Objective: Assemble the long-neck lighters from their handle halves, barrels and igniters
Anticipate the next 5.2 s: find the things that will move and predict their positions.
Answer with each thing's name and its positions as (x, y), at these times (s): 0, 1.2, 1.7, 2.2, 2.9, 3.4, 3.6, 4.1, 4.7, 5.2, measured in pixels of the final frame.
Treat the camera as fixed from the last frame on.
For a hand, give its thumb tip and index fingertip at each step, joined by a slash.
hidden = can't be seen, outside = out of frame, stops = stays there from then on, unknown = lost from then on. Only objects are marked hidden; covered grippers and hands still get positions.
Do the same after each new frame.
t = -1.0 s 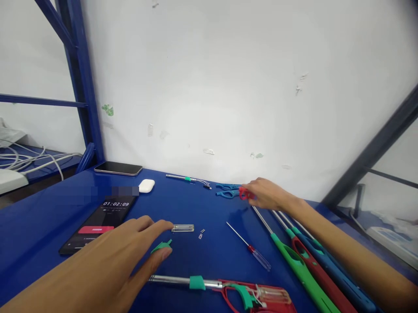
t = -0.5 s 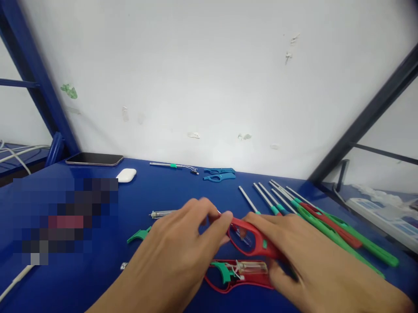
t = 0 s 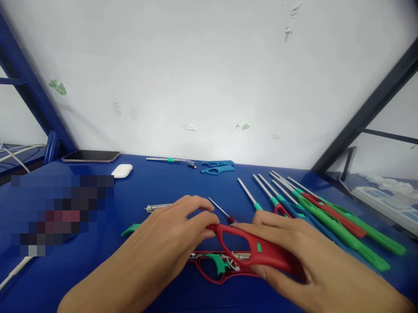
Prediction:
red handle cover half: (258, 250) (232, 267) (232, 266) (233, 269) (233, 266) (238, 245) (247, 235) (251, 233) (244, 233) (236, 243)
red lighter body with metal barrel: (204, 263) (200, 263) (200, 263) (203, 265) (202, 258) (204, 237) (211, 226) (214, 221) (205, 223) (198, 236)
left hand: (198, 227)/(220, 228) (187, 255)/(199, 260) (181, 258)/(195, 263) (174, 259)/(198, 254) (179, 253)/(196, 253) (191, 236)/(200, 240) (178, 228)/(199, 203) (196, 222)/(205, 222) (173, 219)/(206, 225) (180, 235)/(192, 228)
right hand: (255, 266)/(236, 230) (239, 282)/(227, 255) (238, 272)/(230, 262) unknown

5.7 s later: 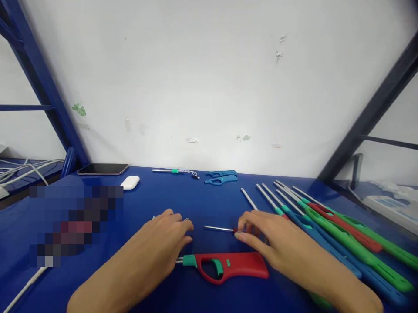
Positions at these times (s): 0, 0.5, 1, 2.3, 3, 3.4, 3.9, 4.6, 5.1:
red handle cover half: (232, 265) (232, 265) (232, 265) (230, 269) (223, 259) (226, 266) stops
small screwdriver: (235, 230) (237, 234) (239, 234) (238, 240) (230, 245) (240, 233) (256, 233) stops
tiny screw: hidden hidden hidden (184, 225) (184, 225) (194, 222) (201, 222) (217, 223) (218, 218)
left hand: (184, 246)/(192, 241) (180, 227)/(184, 228) (181, 227)/(186, 231) (175, 227)/(177, 238) (168, 230)/(179, 238) (184, 221)/(185, 233) (206, 210)/(200, 236) (221, 207)/(221, 217) (217, 209)/(209, 203)
right hand: (238, 237)/(240, 242) (242, 232)/(243, 237) (244, 234)/(246, 240) (249, 282)/(248, 264) (236, 303)/(242, 262) (231, 255)/(246, 253) (253, 232)/(262, 254) (255, 240)/(255, 252) (255, 239)/(256, 252)

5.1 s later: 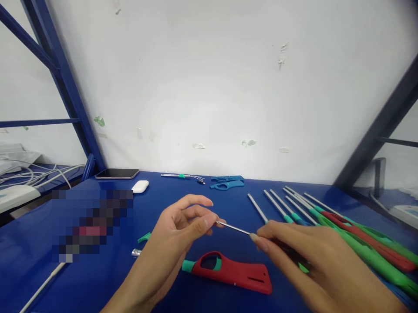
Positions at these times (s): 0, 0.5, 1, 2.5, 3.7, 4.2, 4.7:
small screwdriver: (254, 236) (258, 237) (259, 233) (293, 251) (288, 241) (286, 242) (276, 241)
left hand: (217, 212)/(210, 206) (217, 220)/(219, 216) (217, 220)/(222, 214) (235, 250)/(263, 231) (260, 260)/(274, 264) (248, 281)/(261, 270) (246, 281)/(255, 265)
right hand: (255, 244)/(257, 258) (260, 244)/(258, 251) (262, 244)/(258, 248) (300, 239)/(296, 226) (277, 228)/(259, 215) (267, 234)/(263, 228) (269, 226)/(265, 231)

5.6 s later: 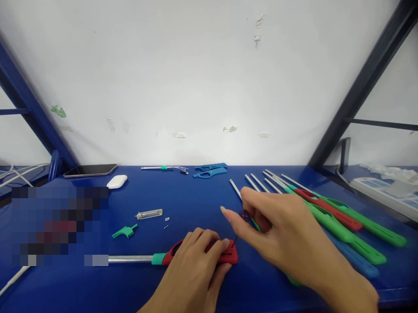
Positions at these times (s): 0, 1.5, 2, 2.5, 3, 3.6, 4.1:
small screwdriver: (241, 223) (235, 228) stops
left hand: (224, 262)/(234, 247) (222, 243)/(231, 252) (222, 242)/(232, 250) (224, 244)/(232, 257) (223, 244)/(231, 259) (223, 245)/(231, 258) (223, 247)/(233, 257)
right hand: (227, 210)/(260, 227) (223, 216)/(254, 225) (230, 208)/(256, 223) (229, 216)/(245, 224) (234, 217)/(240, 221) (222, 217)/(245, 224) (228, 223)/(234, 223)

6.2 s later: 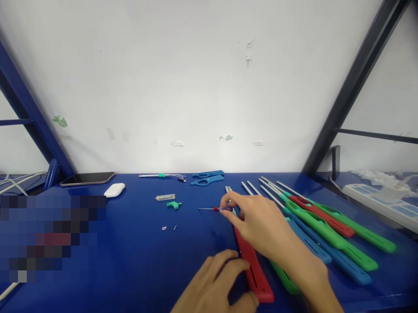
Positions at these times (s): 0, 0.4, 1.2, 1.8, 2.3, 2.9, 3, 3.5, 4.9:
small screwdriver: (217, 210) (211, 226) stops
blue handle half: (208, 174) (208, 174) (203, 168) (165, 207) (157, 241) (157, 270) (155, 273) (162, 269) (162, 269)
metal barrel with green collar and wires: (161, 176) (161, 176) (161, 176) (161, 176) (161, 176) (161, 176) (161, 176) (161, 177) (133, 265)
left hand: (244, 293)/(250, 290) (184, 232)/(195, 238) (141, 205)/(156, 205) (149, 209)/(161, 205) (128, 226)/(132, 230) (130, 257)/(143, 266) (133, 258)/(147, 265) (141, 250)/(145, 254) (140, 258)/(150, 264)
right hand: (226, 211)/(223, 210) (217, 216)/(215, 211) (207, 177)/(205, 168) (197, 199)/(177, 194) (191, 241)/(190, 236) (197, 200)/(210, 207) (191, 192)/(195, 187) (164, 181)/(165, 173) (184, 266)/(177, 253)

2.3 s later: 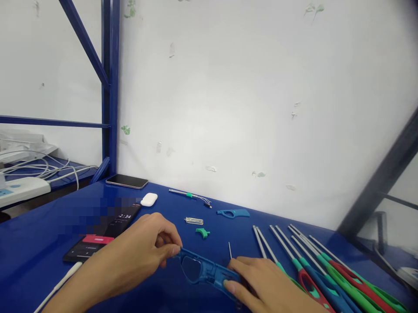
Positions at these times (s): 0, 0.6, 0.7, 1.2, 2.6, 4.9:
blue handle half: (210, 272) (219, 310) (213, 312) (224, 310) stops
metal barrel with green collar and wires: (189, 195) (189, 195) (189, 195) (189, 194) (168, 289) outside
left hand: (179, 244)/(178, 249) (173, 280)/(184, 296) (173, 282)/(185, 296) (181, 275)/(183, 281) (183, 284)/(188, 295) outside
right hand: (231, 281)/(226, 274) (236, 234)/(245, 245) (226, 222)/(229, 218) (195, 201)/(196, 192) (228, 312)/(221, 293) outside

